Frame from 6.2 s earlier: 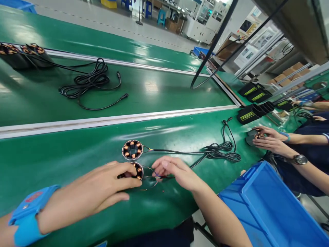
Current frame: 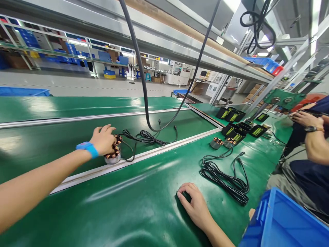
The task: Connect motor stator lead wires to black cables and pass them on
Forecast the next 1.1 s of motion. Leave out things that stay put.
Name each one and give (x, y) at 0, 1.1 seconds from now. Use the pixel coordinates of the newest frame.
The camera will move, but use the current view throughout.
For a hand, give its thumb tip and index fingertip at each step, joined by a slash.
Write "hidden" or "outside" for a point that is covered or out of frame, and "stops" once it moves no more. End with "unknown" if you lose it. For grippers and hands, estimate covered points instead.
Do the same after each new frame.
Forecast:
copper-wound motor stator: (116, 141) (82, 206)
copper-wound motor stator: (113, 154) outside
bundle of black cables: (148, 138) (133, 158)
left hand: (106, 151)/(109, 149) (57, 238)/(78, 215)
right hand: (179, 193)/(178, 197) (133, 154)/(139, 153)

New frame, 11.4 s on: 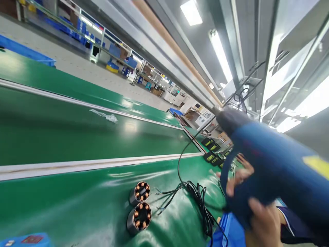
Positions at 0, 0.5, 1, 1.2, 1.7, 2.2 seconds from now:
blue heat gun: hidden (200, 60) (211, 81) hidden hidden hidden

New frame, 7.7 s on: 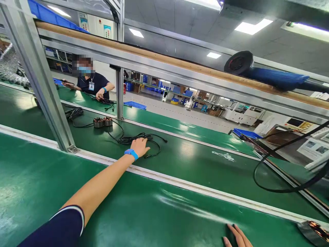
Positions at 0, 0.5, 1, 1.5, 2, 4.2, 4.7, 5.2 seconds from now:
copper-wound motor stator: (108, 121) (108, 121) (108, 121) (108, 121) (108, 121) hidden hidden (161, 203)
copper-wound motor stator: (98, 123) (98, 123) (98, 123) (98, 123) (98, 123) hidden hidden (147, 229)
bundle of black cables: (135, 139) (144, 139) (146, 141) (150, 145) (153, 110) (207, 203) (199, 201) outside
left hand: (149, 148)/(148, 141) (143, 143)/(140, 139) (146, 144)/(139, 137) (150, 148)/(149, 143) (144, 114)/(151, 100) unknown

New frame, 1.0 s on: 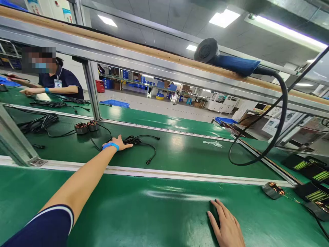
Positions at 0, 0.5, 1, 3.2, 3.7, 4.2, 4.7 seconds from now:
copper-wound motor stator: (93, 126) (93, 126) (93, 126) hidden hidden (149, 199) (176, 203)
copper-wound motor stator: (81, 128) (81, 128) (81, 128) hidden hidden (136, 226) (171, 231)
bundle of black cables: (130, 141) (134, 144) (129, 106) (191, 188) (185, 188) outside outside
left hand: (130, 144)/(121, 138) (134, 147)/(133, 142) (119, 111)/(125, 95) unknown
right hand: (209, 212)/(210, 202) (209, 211)/(209, 201) (210, 211)/(209, 201) (189, 213)/(198, 187) (190, 200)/(196, 184) outside outside/(232, 234)

